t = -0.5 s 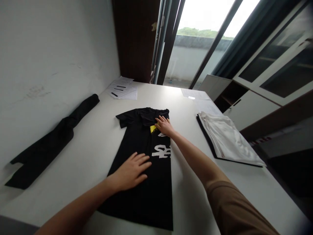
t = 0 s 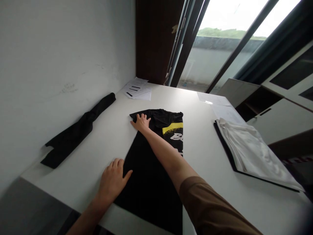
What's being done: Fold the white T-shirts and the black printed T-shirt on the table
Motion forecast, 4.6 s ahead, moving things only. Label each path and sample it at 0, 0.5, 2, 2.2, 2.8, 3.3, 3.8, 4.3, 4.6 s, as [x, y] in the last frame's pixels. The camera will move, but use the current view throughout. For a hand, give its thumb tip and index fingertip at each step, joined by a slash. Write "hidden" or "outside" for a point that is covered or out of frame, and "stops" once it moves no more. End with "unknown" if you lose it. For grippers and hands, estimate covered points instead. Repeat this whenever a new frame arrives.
black printed T-shirt: [154, 163] [158, 163] [166, 159] [166, 160] [167, 160] [166, 158] stops
left hand: [128, 169]/[124, 165] [134, 180]/[136, 176] [168, 175]/[176, 163] [169, 181]/[178, 169] [171, 183]/[179, 171] [172, 183]/[177, 169] [171, 181]/[174, 183] [175, 190]/[180, 169] [176, 190]/[178, 168]
right hand: [132, 118]/[136, 114] [153, 105]/[151, 105] [183, 123]/[186, 116] [176, 119]/[178, 113] [165, 122]/[167, 117] [164, 111]/[163, 106] [162, 108]/[159, 108] [161, 114]/[160, 110] [155, 130]/[156, 122]

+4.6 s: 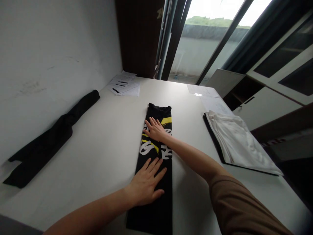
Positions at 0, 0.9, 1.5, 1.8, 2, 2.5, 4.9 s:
black printed T-shirt: [155, 157] [155, 157] [157, 159] [157, 158] [156, 158] [157, 160] [157, 166]
left hand: [165, 192]/[168, 168] [164, 195]/[169, 174] [173, 234]/[185, 212] [148, 203]/[161, 190] [131, 191]/[149, 183] [131, 191]/[146, 189] unknown
right hand: [144, 129]/[145, 119] [153, 110]/[153, 105] [158, 125]/[157, 117] [165, 141]/[162, 132] [175, 167]/[167, 160] [172, 200]/[164, 201] [170, 137]/[168, 144]

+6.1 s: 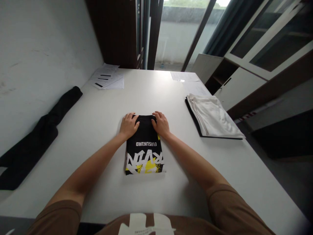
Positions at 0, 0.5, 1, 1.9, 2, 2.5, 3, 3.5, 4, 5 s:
left hand: [139, 122]/[139, 116] [140, 133]/[138, 122] [141, 146]/[140, 131] [153, 194]/[165, 171] [153, 189]/[165, 171] [149, 183]/[162, 168] [148, 187]/[163, 170] [149, 176]/[160, 156] [143, 138]/[142, 124] [141, 127]/[138, 117]
right hand: [153, 120]/[151, 115] [146, 126]/[146, 118] [145, 137]/[146, 125] [138, 139]/[133, 129] [136, 142]/[129, 133] [137, 135]/[130, 129] [137, 127]/[132, 120] [141, 117]/[139, 110] [147, 131]/[147, 122] [149, 127]/[151, 118]

